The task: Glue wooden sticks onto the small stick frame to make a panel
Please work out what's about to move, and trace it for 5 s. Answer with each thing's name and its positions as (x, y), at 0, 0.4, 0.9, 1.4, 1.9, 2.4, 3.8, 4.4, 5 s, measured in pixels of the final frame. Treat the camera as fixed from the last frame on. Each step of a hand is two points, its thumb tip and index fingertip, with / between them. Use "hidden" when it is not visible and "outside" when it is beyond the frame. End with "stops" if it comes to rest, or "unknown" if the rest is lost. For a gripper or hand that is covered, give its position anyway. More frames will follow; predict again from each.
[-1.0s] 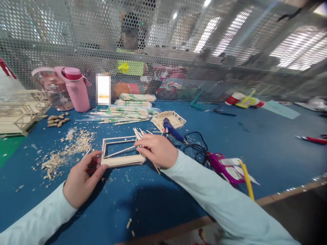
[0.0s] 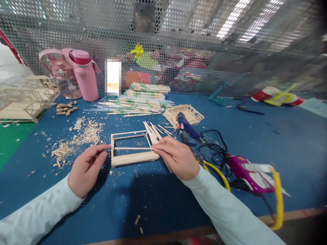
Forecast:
thin wooden stick: (132, 148) (133, 153) (135, 155) (135, 151) (135, 153) (134, 154) (136, 153) (141, 153) (141, 154)
left hand: (106, 152)/(110, 147) (112, 155)/(115, 155) (113, 156)/(114, 151) (111, 155)/(113, 154) (115, 157)/(114, 158) (115, 158)/(114, 158) (125, 161)/(122, 161) (132, 166)/(142, 157) (133, 167)/(143, 158)
right hand: (157, 147)/(151, 148) (155, 148)/(146, 149) (159, 148)/(152, 150) (160, 146)/(155, 146) (163, 150)/(155, 152) (156, 159)/(153, 153) (155, 158)/(154, 154) (159, 160)/(158, 148) unknown

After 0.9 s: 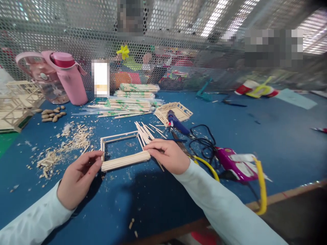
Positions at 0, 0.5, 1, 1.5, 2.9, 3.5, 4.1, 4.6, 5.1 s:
left hand: (103, 160)/(104, 155) (100, 159)/(103, 158) (104, 161)/(104, 162) (104, 162)/(104, 163) (115, 164)/(112, 164) (122, 169)/(133, 158) (123, 169)/(133, 159) (127, 168)/(134, 157) (124, 170)/(133, 158)
right hand: (149, 148)/(143, 150) (149, 145)/(145, 146) (153, 149)/(146, 152) (147, 159)/(144, 153) (146, 158)/(145, 154) (149, 160)/(148, 148) unknown

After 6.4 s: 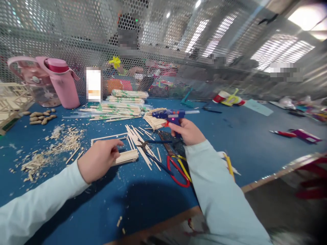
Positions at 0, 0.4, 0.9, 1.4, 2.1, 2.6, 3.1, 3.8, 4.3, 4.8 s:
thin wooden stick: (122, 152) (95, 141) (86, 153) (87, 153) (79, 146) (82, 146) (98, 143) (120, 152) (122, 152) (115, 154)
blue hot glue gun: (171, 117) (162, 139) (158, 139) (161, 139) (116, 144) (116, 144) (142, 131) (166, 117) (167, 117) (160, 125)
left hand: (118, 150)/(124, 146) (87, 150)/(94, 142) (80, 161)/(85, 155) (81, 160)/(86, 153) (74, 153)/(76, 146) (76, 154)/(77, 147) (88, 149)/(90, 147) (117, 150)/(120, 151) (120, 150)/(124, 151) (75, 142)/(78, 137)
right hand: (167, 123)/(165, 124) (163, 144)/(160, 148) (160, 143)/(156, 143) (161, 142)/(163, 144) (118, 147)/(127, 156) (118, 147)/(127, 156) (141, 135)/(142, 140) (165, 121)/(164, 122) (166, 121)/(165, 117) (163, 127)/(160, 118)

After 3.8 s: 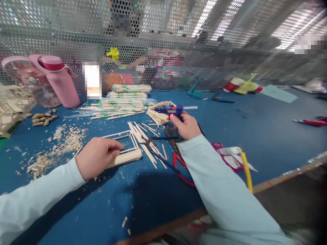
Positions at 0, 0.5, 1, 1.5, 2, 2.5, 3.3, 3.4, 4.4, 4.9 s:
thin wooden stick: (123, 152) (124, 152) (117, 154) (117, 154) (110, 157) (110, 157) (120, 153) (120, 153) (116, 154) (116, 154)
blue hot glue gun: (171, 111) (172, 111) (164, 121) (165, 122) stops
left hand: (118, 150)/(123, 150) (122, 150)/(126, 150) (74, 144)/(77, 139) (93, 168)/(85, 158) (102, 168)/(95, 162) (102, 167)/(95, 172) (98, 166)/(104, 158) (98, 166)/(103, 158) (84, 161)/(80, 166) (90, 167)/(91, 162)
right hand: (170, 115)/(169, 117) (171, 116)/(169, 111) (168, 122)/(164, 113) (172, 122)/(172, 107) (120, 159)/(112, 155) (119, 157)/(114, 156) (140, 154)/(137, 149) (140, 154)/(137, 149) (149, 154)/(159, 156) (160, 155)/(163, 157)

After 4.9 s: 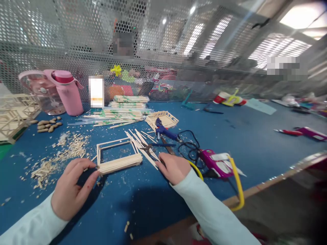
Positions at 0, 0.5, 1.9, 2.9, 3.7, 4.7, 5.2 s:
dark blue-handled cutting pliers: (154, 150) (158, 142) stops
thin wooden stick: hidden (142, 148) (125, 154) (118, 157) stops
left hand: (95, 171)/(95, 166) (99, 173)/(99, 162) (92, 162)/(94, 154) (94, 164)/(96, 162) (94, 163)/(94, 165) (100, 171)/(99, 163) (101, 172)/(98, 163)
right hand: (159, 161)/(161, 163) (149, 159)/(154, 158) (146, 148)/(144, 152) (141, 151)/(137, 153) stops

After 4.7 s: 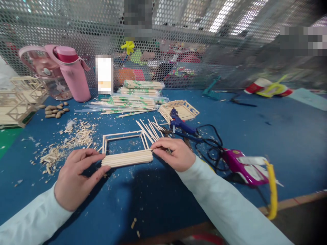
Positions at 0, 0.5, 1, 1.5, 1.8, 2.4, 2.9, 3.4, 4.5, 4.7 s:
dark blue-handled cutting pliers: (174, 136) (174, 136) (174, 136) (174, 139) (174, 141) (186, 132) (202, 135) (157, 156) (173, 162) (171, 150)
thin wooden stick: (127, 152) (127, 152) (132, 154) (143, 154) (141, 152) (171, 187) (142, 140) (147, 146) (153, 181) (146, 168)
left hand: (107, 165)/(105, 156) (107, 167)/(105, 156) (126, 168)/(130, 150) (139, 158)/(138, 157) (138, 154)/(138, 155) (163, 188)/(156, 208) (136, 152)/(138, 167) (140, 153)/(136, 172) (154, 181)/(151, 195) (137, 180)/(157, 166)
right hand: (155, 148)/(151, 151) (153, 149)/(149, 151) (153, 151)/(147, 151) (158, 150)/(155, 143) (177, 151)/(178, 153) (203, 193)/(188, 170) (188, 173)/(172, 139) (172, 177)/(152, 145) (176, 184)/(158, 167) (170, 157)/(175, 147)

